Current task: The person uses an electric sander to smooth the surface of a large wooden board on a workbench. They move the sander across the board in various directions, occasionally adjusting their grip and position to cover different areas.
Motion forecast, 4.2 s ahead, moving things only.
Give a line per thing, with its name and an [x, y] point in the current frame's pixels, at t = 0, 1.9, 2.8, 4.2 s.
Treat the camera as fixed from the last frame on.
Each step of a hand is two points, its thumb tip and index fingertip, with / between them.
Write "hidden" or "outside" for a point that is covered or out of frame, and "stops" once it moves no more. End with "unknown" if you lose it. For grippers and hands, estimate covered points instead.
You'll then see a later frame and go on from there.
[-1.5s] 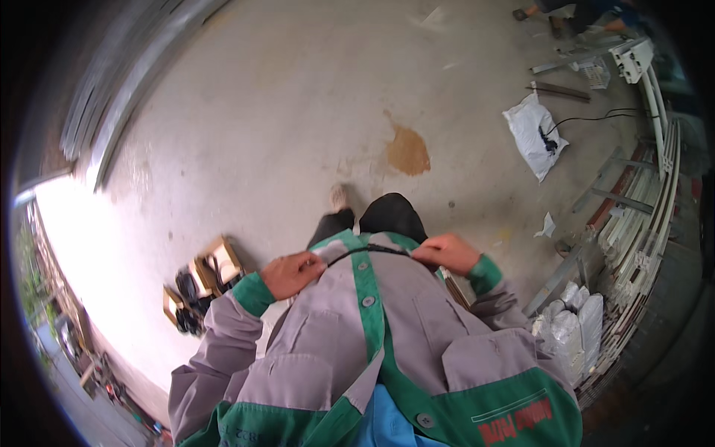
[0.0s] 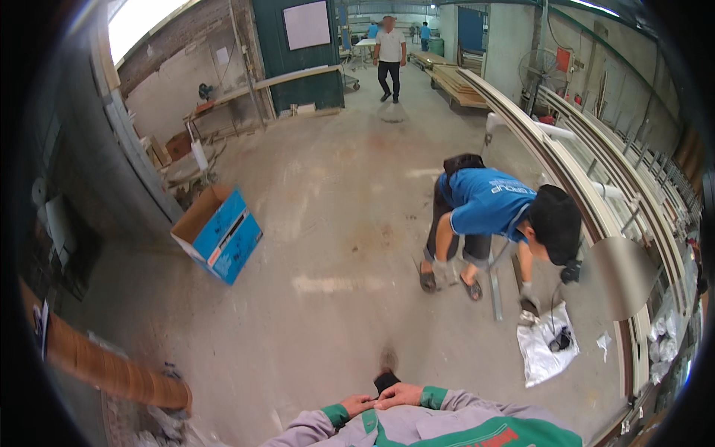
left hand: [378, 402]/[377, 404] [378, 91]/[377, 98] [379, 71]/[379, 75] [383, 66]/[382, 67]
right hand: [376, 410]/[379, 412] [407, 126]/[410, 130] [399, 78]/[401, 81] [403, 52]/[400, 54]

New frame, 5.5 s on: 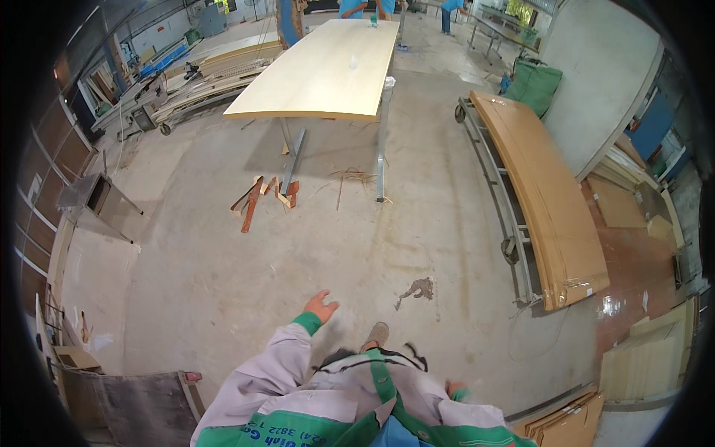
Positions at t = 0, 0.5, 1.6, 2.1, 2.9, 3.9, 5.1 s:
teal electric sander: [374, 20] [374, 20] [374, 20] [374, 20] [374, 20] [374, 20] [390, 19]
small translucent squeeze bottle: [353, 60] [353, 60] [353, 60] [351, 53] [414, 17] [383, 32] [378, 29]
left hand: [337, 302]/[327, 291] [381, 147]/[360, 137] [353, 80]/[335, 81] [341, 60]/[333, 67] [413, 26]/[411, 26] [381, 39]/[379, 41] [384, 17]/[384, 20]
right hand: [444, 388]/[448, 385] [475, 191]/[477, 201] [461, 83]/[464, 88] [462, 111]/[466, 117] [411, 25]/[409, 27] [374, 22]/[368, 22] [394, 20]/[387, 21]

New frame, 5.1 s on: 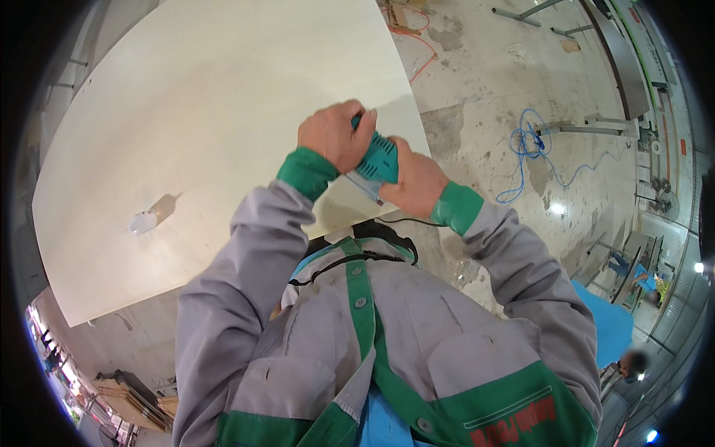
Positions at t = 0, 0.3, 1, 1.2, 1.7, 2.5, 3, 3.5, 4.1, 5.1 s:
teal electric sander: [374, 162] [382, 198] [411, 168] [395, 62] [424, 164] outside outside outside outside outside
left hand: [371, 117]/[357, 125] [386, 158]/[371, 165] [400, 132]/[387, 142] [376, 16]/[356, 30] [391, 144]/[388, 161] outside outside outside outside outside
right hand: [384, 185]/[393, 137] [387, 229]/[398, 175] [429, 209]/[421, 163] [419, 83]/[397, 58] [456, 198]/[421, 156] outside outside outside outside outside

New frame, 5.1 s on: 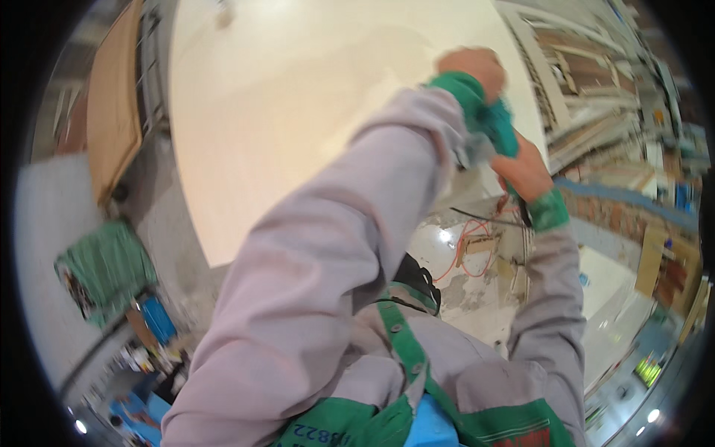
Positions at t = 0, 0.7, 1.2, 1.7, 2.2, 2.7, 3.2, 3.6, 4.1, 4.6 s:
teal electric sander: [490, 130] [182, 185] [181, 168] [176, 191] [278, 237] [194, 234] [364, 121] [432, 90] [265, 143] [246, 154]
left hand: [491, 70]/[491, 70] [147, 153]/[154, 148] [153, 132]/[160, 128] [148, 156]/[157, 152] [235, 206]/[243, 199] [165, 213]/[173, 209] [359, 58]/[358, 59] [358, 94]/[337, 81] [259, 221]/[269, 218] [234, 228]/[248, 222]
right hand: [497, 164]/[490, 141] [195, 201]/[192, 171] [189, 186]/[181, 152] [185, 218]/[184, 187] [293, 256]/[269, 228] [214, 248]/[200, 218] [373, 158]/[377, 113] [427, 88]/[469, 44] [277, 148]/[264, 110] [242, 164]/[259, 111]

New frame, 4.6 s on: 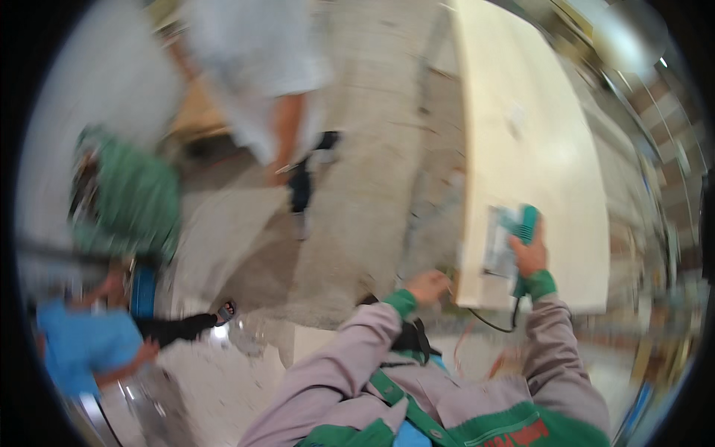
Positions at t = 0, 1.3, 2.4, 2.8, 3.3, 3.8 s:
teal electric sander: [513, 238] [526, 156] [602, 234] [588, 223] [518, 180] [499, 149]
small translucent squeeze bottle: [516, 116] [516, 116] [518, 91] [524, 92] [521, 96] [508, 78]
left hand: [451, 284]/[447, 284] [463, 86]/[469, 76] [504, 102]/[506, 94] [513, 103]/[511, 96] [516, 106]/[511, 100] [502, 89]/[499, 83]
right hand: [514, 244]/[539, 220] [520, 155]/[550, 167] [612, 224]/[628, 239] [600, 214]/[617, 231] [514, 177]/[543, 205] [482, 143]/[512, 169]

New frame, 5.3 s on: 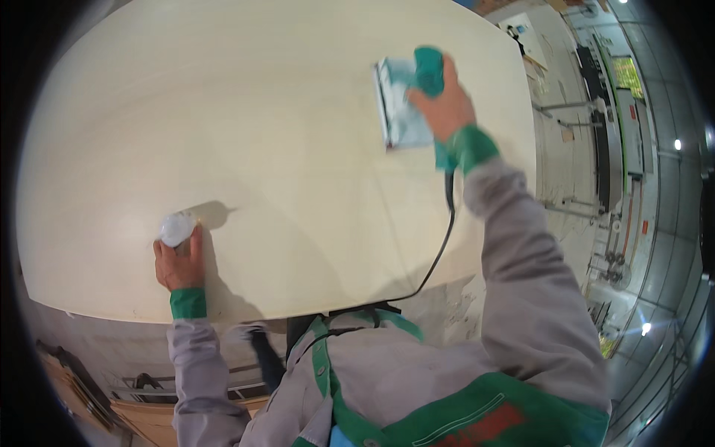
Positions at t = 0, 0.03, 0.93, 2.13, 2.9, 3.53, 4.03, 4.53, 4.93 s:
teal electric sander: [413, 98] [413, 79] [394, 108] outside [330, 300] [361, 152] [437, 203] outside [211, 105]
small translucent squeeze bottle: [178, 229] [178, 230] [197, 188] [178, 251] [181, 219] [180, 216] [183, 223] [181, 228] [175, 222]
left hand: [196, 230]/[173, 227] [195, 232]/[174, 229] [215, 193]/[191, 190] [200, 259]/[175, 241] [199, 222]/[176, 211] [198, 219]/[175, 213] [201, 232]/[178, 223] [204, 239]/[180, 222] [193, 223]/[176, 219]
right hand: [410, 95]/[446, 57] [411, 72]/[445, 38] [395, 107]/[428, 68] outside [335, 332]/[361, 283] [363, 168]/[400, 107] [436, 214]/[480, 174] outside [216, 126]/[211, 59]

